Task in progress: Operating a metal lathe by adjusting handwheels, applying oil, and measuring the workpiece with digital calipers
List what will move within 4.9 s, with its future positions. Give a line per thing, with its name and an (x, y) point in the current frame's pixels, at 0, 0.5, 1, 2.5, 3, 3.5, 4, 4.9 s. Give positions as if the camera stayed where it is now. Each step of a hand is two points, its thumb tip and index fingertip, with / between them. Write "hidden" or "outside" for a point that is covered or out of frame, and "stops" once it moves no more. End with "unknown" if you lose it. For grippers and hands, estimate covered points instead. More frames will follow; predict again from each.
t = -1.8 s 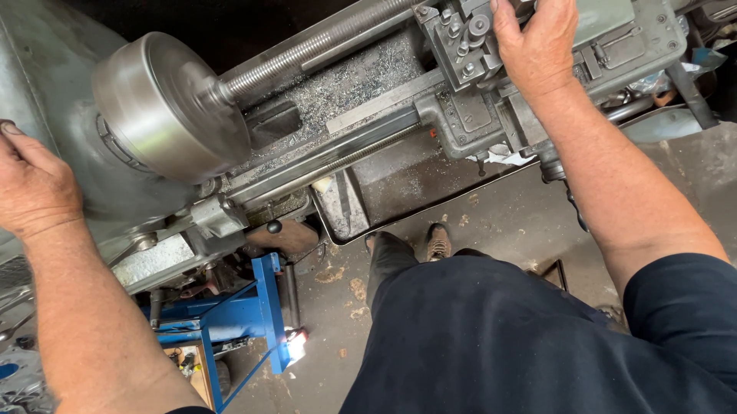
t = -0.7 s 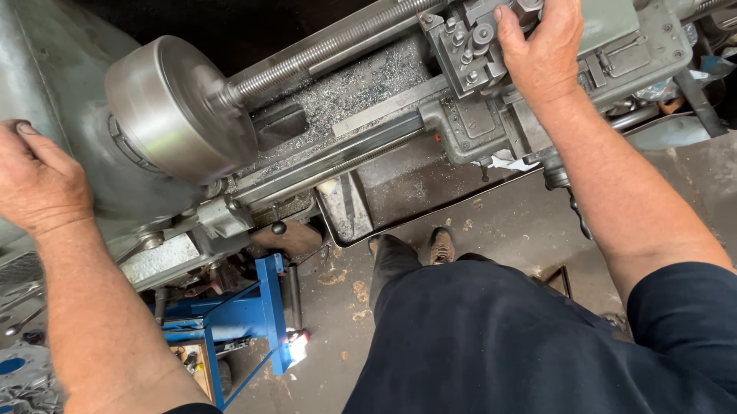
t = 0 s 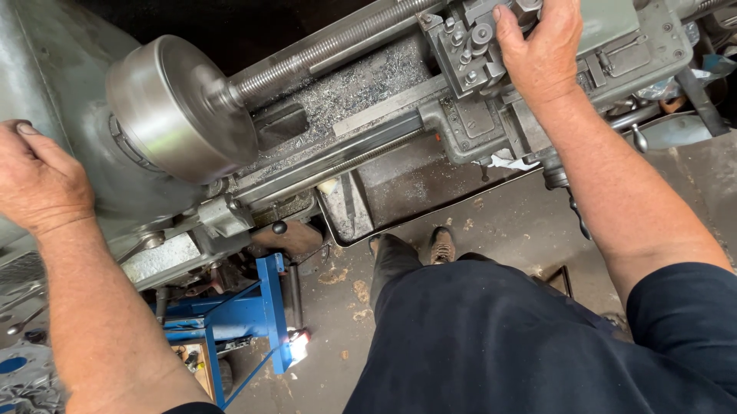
left hand: (26, 126)/(33, 134) (27, 130)/(23, 126) (26, 130)/(23, 126) (24, 137)/(26, 143) outside unknown
right hand: (501, 8)/outside (499, 5)/(527, 2) (493, 5)/(521, 3) (397, 9)/outside (472, 242)/(478, 227) (464, 246)/(467, 235) (442, 244)/(446, 233) (174, 158)/(166, 157)

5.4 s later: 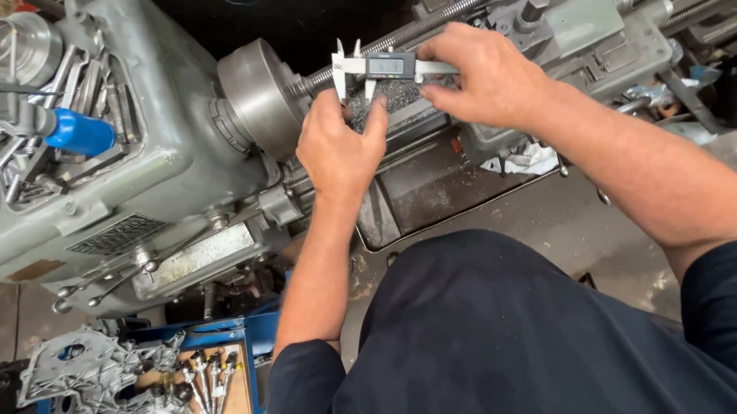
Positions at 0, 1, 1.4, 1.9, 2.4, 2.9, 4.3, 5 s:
digital calipers: (397, 67) (420, 80) (426, 84) (430, 84) (429, 85) (426, 83) (428, 88) (437, 88)
left hand: (378, 101)/(346, 118) (399, 109)/(384, 139) (403, 117)/(389, 142) (402, 114)/(408, 134) (392, 117)/(412, 134) (405, 102)/(414, 116) (413, 109)/(409, 120) (407, 122)/(417, 115)
right hand: (430, 92)/(425, 58) (440, 87)/(462, 59) (445, 95)/(470, 65) (449, 99)/(469, 77) (449, 97)/(473, 76) (445, 97)/(475, 78) (447, 94)/(472, 69) (462, 93)/(473, 72)

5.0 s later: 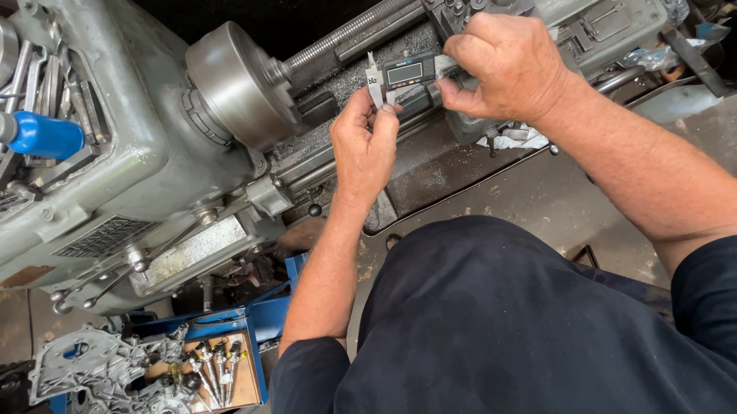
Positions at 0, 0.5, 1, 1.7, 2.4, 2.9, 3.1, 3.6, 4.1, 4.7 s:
digital calipers: (417, 70) (419, 73) (424, 78) (422, 77) (426, 79) (433, 84) (431, 83) (427, 86) (432, 96) (442, 96)
left hand: (386, 110)/(397, 102) (373, 100)/(392, 95) (384, 99)/(400, 101) (380, 100)/(399, 103) (392, 102)/(413, 104) (401, 107)/(419, 107) (397, 108)/(417, 106) (394, 109)/(413, 108) (399, 116)/(417, 117) (410, 117)/(426, 111)
right hand: (445, 74)/(456, 50) (426, 92)/(441, 33) (427, 88)/(472, 79) (435, 95)/(434, 50) (433, 95)/(434, 60) (437, 94)/(450, 72) (436, 109)/(442, 66) (446, 95)/(438, 65) (442, 96)/(450, 92) (441, 107)/(455, 91)

